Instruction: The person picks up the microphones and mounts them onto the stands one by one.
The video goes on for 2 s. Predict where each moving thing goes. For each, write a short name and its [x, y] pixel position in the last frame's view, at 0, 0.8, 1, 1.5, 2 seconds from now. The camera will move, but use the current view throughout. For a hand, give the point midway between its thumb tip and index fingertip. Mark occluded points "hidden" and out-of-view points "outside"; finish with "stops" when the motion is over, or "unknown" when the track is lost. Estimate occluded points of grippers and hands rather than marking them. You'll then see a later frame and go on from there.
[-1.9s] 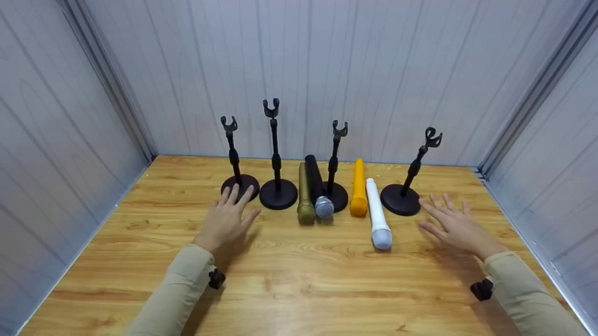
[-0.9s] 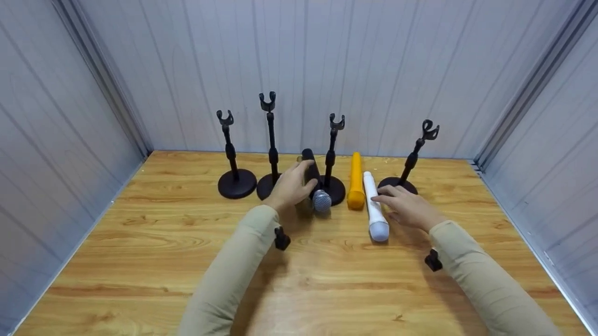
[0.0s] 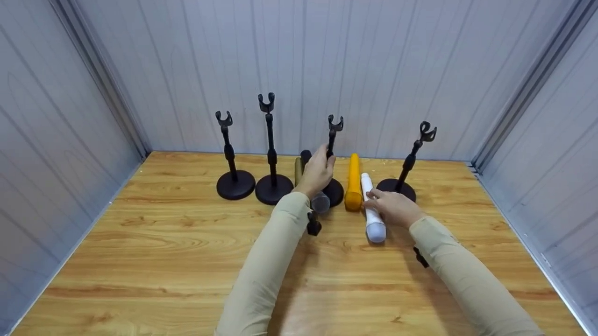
white microphone: [373, 210] [367, 210] [367, 210] [373, 198] [379, 179]
short black microphone stand: [329, 165] [329, 165] [329, 166] [332, 166] [343, 172]
black microphone with silver head: [318, 192] [318, 192] [318, 192] [318, 192] [310, 175]
left hand: [332, 148] [331, 151] [332, 153] [334, 154] [347, 160]
right hand: [367, 207] [358, 207] [358, 207] [366, 196] [373, 177]

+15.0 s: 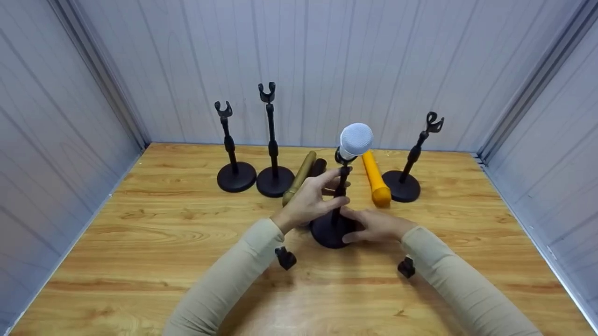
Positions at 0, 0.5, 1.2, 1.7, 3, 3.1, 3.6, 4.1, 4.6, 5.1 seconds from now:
white microphone: [352, 145] [353, 147] [353, 149] [351, 156] stops

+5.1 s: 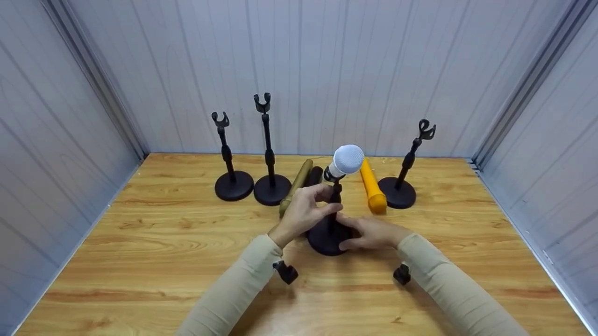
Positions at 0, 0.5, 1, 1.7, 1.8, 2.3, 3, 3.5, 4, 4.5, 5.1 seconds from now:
white microphone: [343, 163] [343, 163] [343, 163] [343, 163] [343, 163] [343, 163] [344, 162] [351, 156] [354, 145] [353, 136] [351, 129]
short black microphone stand: [335, 205] [334, 206] [335, 207] [335, 206] [335, 206] [335, 207] [335, 207] [340, 200] [344, 190] [344, 180] [343, 173]
black microphone with silver head: [314, 176] [314, 176] [314, 176] [314, 176] [314, 176] [314, 176] [314, 176] [314, 176] [306, 192] stops
left hand: [338, 200] [336, 202] [325, 219] [323, 234] [323, 236] [325, 235] [325, 236] [329, 230] [331, 221] [332, 210] [333, 206]
right hand: [333, 228] [333, 229] [332, 228] [333, 227] [333, 228] [333, 228] [333, 233] [339, 228] [342, 217] [343, 209] [341, 198]

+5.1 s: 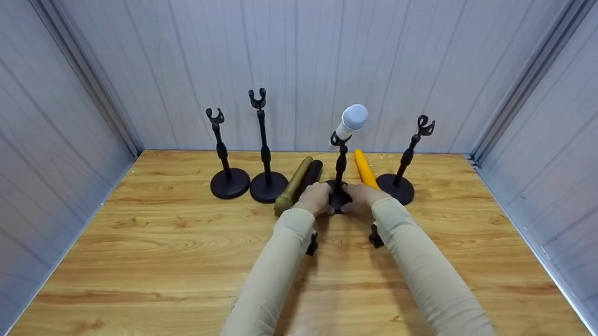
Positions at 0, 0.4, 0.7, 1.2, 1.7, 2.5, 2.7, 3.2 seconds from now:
orange microphone: [366, 174] [366, 174] [366, 174] [366, 174] [366, 174] [366, 174] [366, 174] [360, 186]
left hand: [331, 203] [330, 202] [330, 202] [330, 201] [328, 200] [313, 181] [297, 174] [265, 168]
right hand: [339, 195] [338, 195] [338, 193] [338, 193] [338, 193] [358, 179] [364, 176] [371, 179]

